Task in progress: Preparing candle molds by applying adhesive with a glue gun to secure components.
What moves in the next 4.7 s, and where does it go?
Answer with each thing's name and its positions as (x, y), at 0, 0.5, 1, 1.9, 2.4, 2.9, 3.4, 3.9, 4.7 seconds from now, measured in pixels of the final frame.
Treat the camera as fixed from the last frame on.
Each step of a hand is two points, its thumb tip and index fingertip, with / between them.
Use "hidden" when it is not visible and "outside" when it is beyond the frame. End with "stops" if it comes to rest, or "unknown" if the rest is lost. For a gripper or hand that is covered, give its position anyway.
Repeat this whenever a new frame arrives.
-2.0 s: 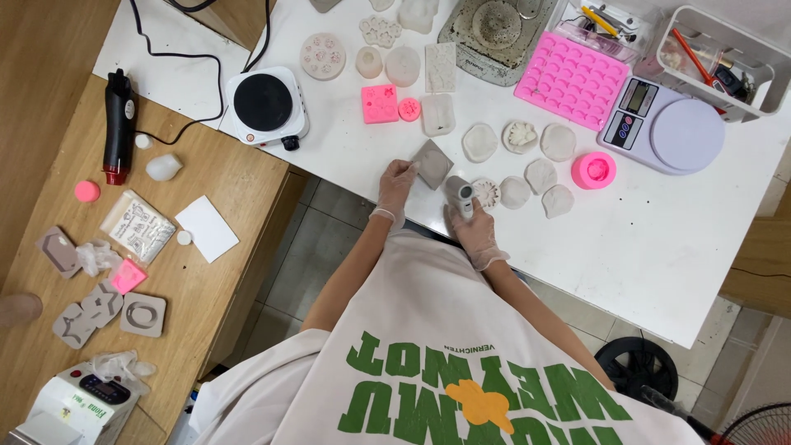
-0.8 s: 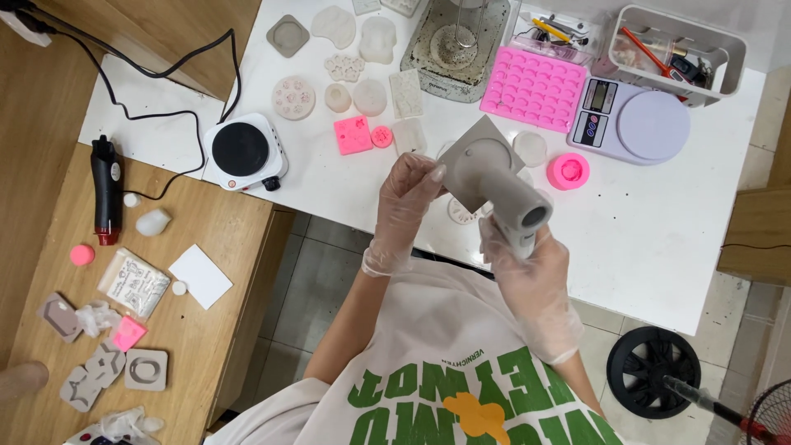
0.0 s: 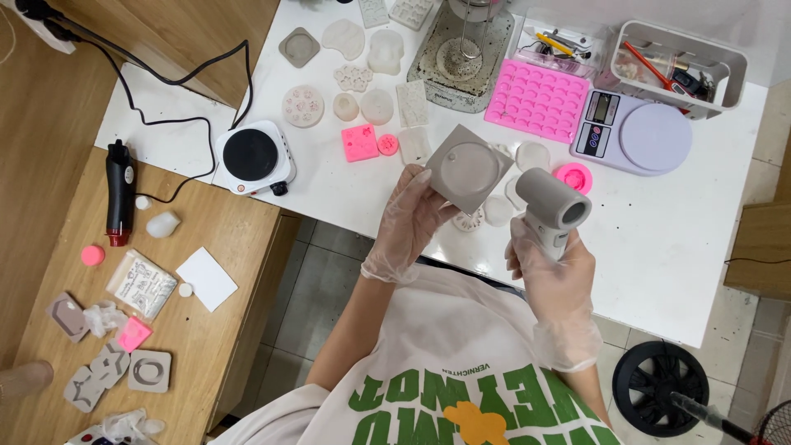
gray square silicone mold with round cavity: (468, 168) (446, 176) (445, 180) (450, 188) (445, 187) (447, 192) (418, 213) (425, 206) (421, 204)
small gray handheld air blower: (552, 206) (503, 224) (489, 213) (484, 211) (483, 210) (479, 209) (472, 221) (458, 213) (447, 216)
left hand: (425, 175)/(426, 182) (404, 172)/(411, 178) (416, 176)/(424, 165) (429, 179)/(440, 158) (423, 177)/(435, 157) (427, 182)/(440, 165) (399, 202)/(408, 190) (411, 195)/(412, 190) (430, 231)/(400, 188)
right hand: (518, 232)/(522, 238) (480, 254)/(482, 250) (469, 246)/(476, 243) (469, 238)/(482, 226) (470, 234)/(485, 223) (467, 236)/(482, 224) (466, 246)/(473, 239) (451, 239)/(453, 239) (436, 232)/(452, 227)

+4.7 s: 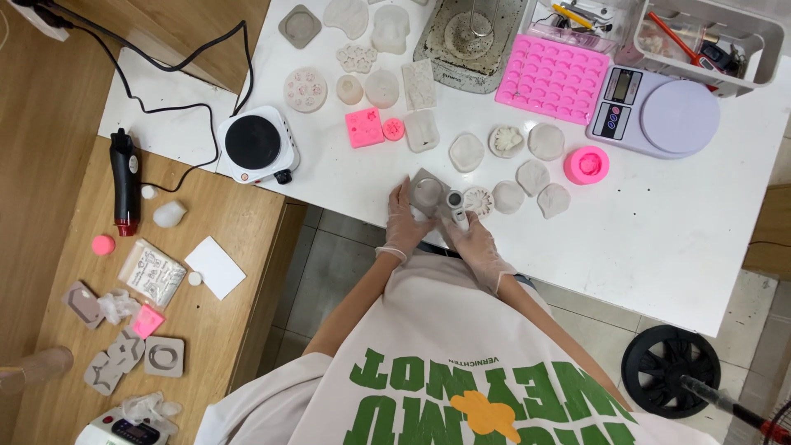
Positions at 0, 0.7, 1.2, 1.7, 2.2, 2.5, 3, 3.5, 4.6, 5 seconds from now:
small gray handheld air blower: (455, 205) (428, 223) (431, 225) (430, 225) (433, 222) (429, 226) (430, 220) (419, 205) (434, 193) (416, 210)
right hand: (443, 223)/(460, 216) (429, 243)/(444, 222) (435, 240)/(446, 226) (432, 242)/(447, 223) (434, 240)/(448, 218) (433, 249)/(443, 222) (431, 238)/(444, 222) (424, 223)/(437, 203) (447, 199)/(428, 210) (420, 220)/(430, 214)

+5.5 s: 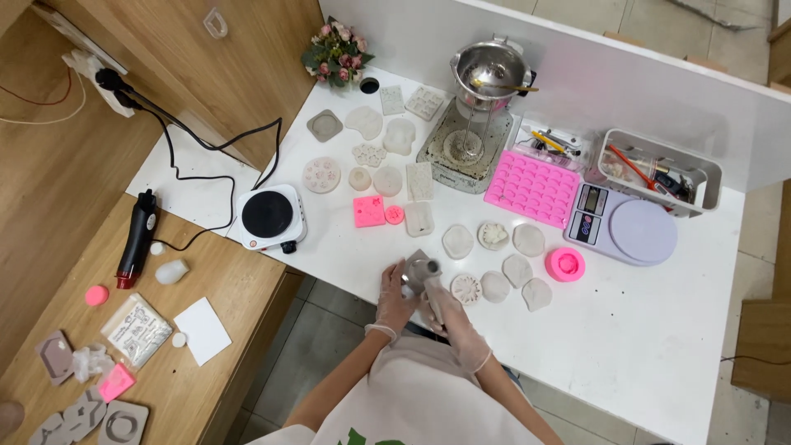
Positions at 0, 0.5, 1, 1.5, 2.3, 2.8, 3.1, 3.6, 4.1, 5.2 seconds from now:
gray square silicone mold with round cavity: (418, 269) (419, 260) (418, 260) (420, 256) stops
small gray handheld air blower: (428, 273) (427, 273) (429, 268) (423, 257) (412, 267) (421, 262) (411, 269) stops
left hand: (421, 294)/(402, 258) (415, 286)/(400, 252) (422, 282)/(397, 246) (426, 280)/(402, 242) (418, 276)/(399, 242) (420, 279)/(395, 242) (413, 277)/(395, 240) (411, 276)/(395, 238) (416, 278)/(395, 240) (417, 279)/(397, 241)
right hand: (433, 284)/(423, 296) (431, 283)/(422, 300) (434, 279)/(430, 295) (426, 265)/(423, 280) (412, 281)/(425, 278) (422, 273)/(442, 275) (412, 283)/(422, 278) (416, 279)/(429, 277) (422, 273)/(423, 292) (419, 280)/(419, 278)

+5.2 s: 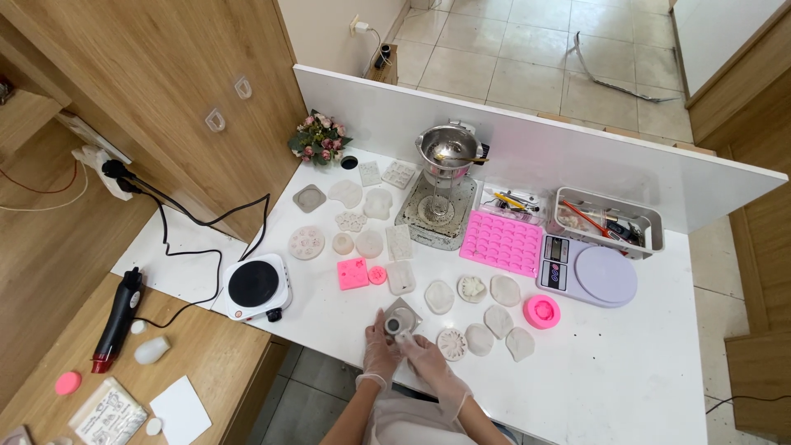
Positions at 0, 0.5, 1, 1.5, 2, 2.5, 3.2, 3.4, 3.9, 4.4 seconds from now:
right hand: (402, 344)/(403, 344) (411, 335)/(411, 353) (407, 336)/(407, 354) (403, 344)/(419, 340) (408, 336)/(401, 346) (407, 340)/(404, 339) (413, 334)/(406, 347) (415, 339)/(416, 336) (415, 334)/(404, 358) (412, 338)/(413, 352)

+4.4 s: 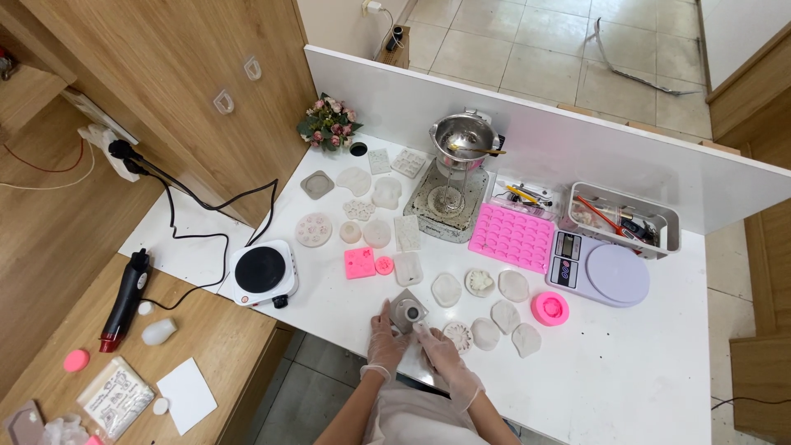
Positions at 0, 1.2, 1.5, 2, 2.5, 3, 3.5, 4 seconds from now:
gray square silicone mold with round cavity: (407, 310) (406, 311) (405, 311) (407, 311) (408, 311) (403, 319) (407, 324) (411, 327)
small gray handheld air blower: (413, 318) (416, 320) (403, 335) (419, 328) (418, 330) (439, 324) (437, 328) (430, 324)
left hand: (412, 336)/(386, 300) (405, 340)/(385, 302) (401, 345)/(385, 301) (410, 341)/(387, 302) (409, 335)/(387, 302) (406, 345)/(384, 311) (409, 351)/(390, 316) (412, 354)/(396, 320)
right hand: (419, 328)/(419, 341) (411, 336)/(428, 338) (402, 358)/(421, 346) (411, 355)/(413, 351) (407, 354)/(426, 343) (429, 337)/(430, 348) (422, 342)/(426, 360) (413, 338)/(419, 350)

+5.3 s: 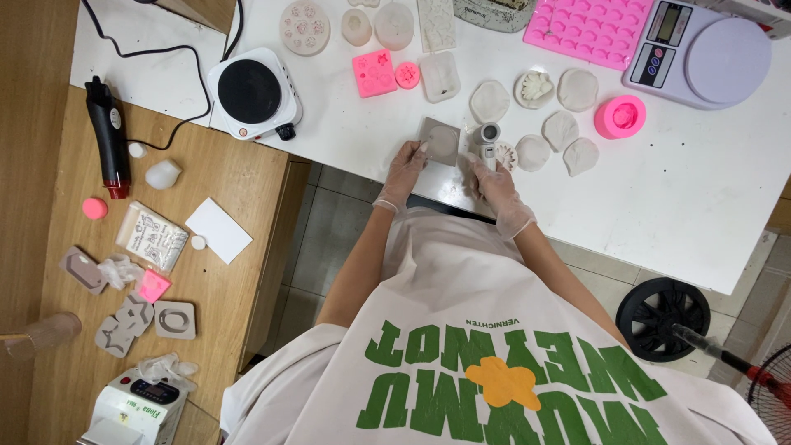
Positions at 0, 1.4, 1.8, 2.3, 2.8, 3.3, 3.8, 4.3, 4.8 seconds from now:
gray square silicone mold with round cavity: (439, 141) (440, 156) (434, 162) (433, 157) stops
small gray handheld air blower: (488, 141) (475, 150) (481, 147) (464, 157) (460, 157) (470, 152) (478, 150) (488, 143) (482, 146)
left hand: (424, 145)/(428, 153) (425, 164)/(421, 175) (420, 170)/(418, 179) (416, 166)/(419, 172) (416, 169)/(416, 166) stops
right hand: (473, 158)/(475, 171) (492, 149)/(460, 174) (495, 143)/(469, 170) (472, 153)/(452, 184) (471, 153)/(450, 184) (480, 153)/(460, 181) (492, 147)/(464, 174) (500, 147)/(476, 165) (488, 152)/(468, 169)

